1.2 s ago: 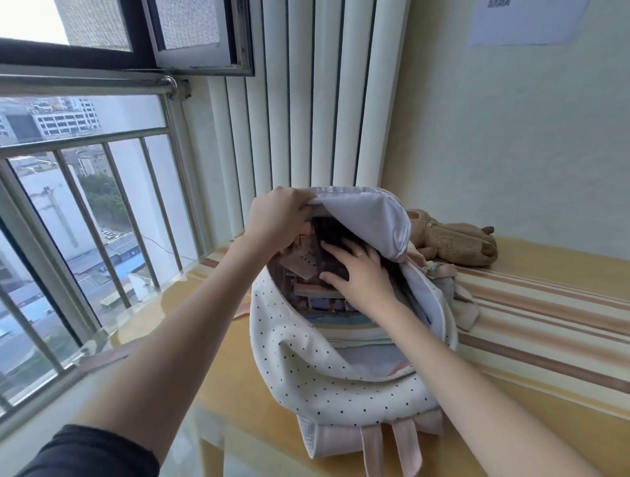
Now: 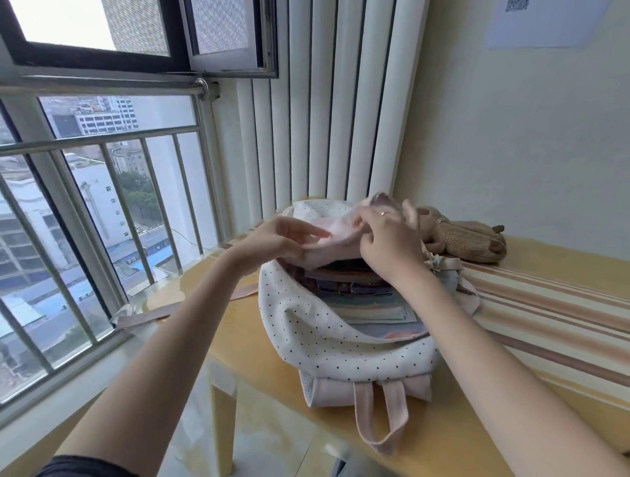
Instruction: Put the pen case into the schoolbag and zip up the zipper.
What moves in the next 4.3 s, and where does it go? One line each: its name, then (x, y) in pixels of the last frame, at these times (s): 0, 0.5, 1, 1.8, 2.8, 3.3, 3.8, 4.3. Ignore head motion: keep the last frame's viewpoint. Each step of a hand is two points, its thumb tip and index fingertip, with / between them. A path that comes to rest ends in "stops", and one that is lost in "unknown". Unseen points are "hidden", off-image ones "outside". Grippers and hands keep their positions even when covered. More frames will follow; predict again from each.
left hand: (301, 253)/(327, 237) (280, 246)/(271, 251) (267, 236)/(265, 257) (285, 258)/(290, 248) (262, 263)/(274, 260) (387, 267)/(370, 280) (360, 243)/(325, 270) (448, 304)/(400, 298)
right hand: (375, 234)/(357, 220) (342, 290)/(330, 245) (334, 275)/(319, 278) (297, 238)/(299, 249) (361, 335)/(387, 328) (411, 251)/(413, 273) (451, 257)/(455, 267) (444, 256)/(440, 263)

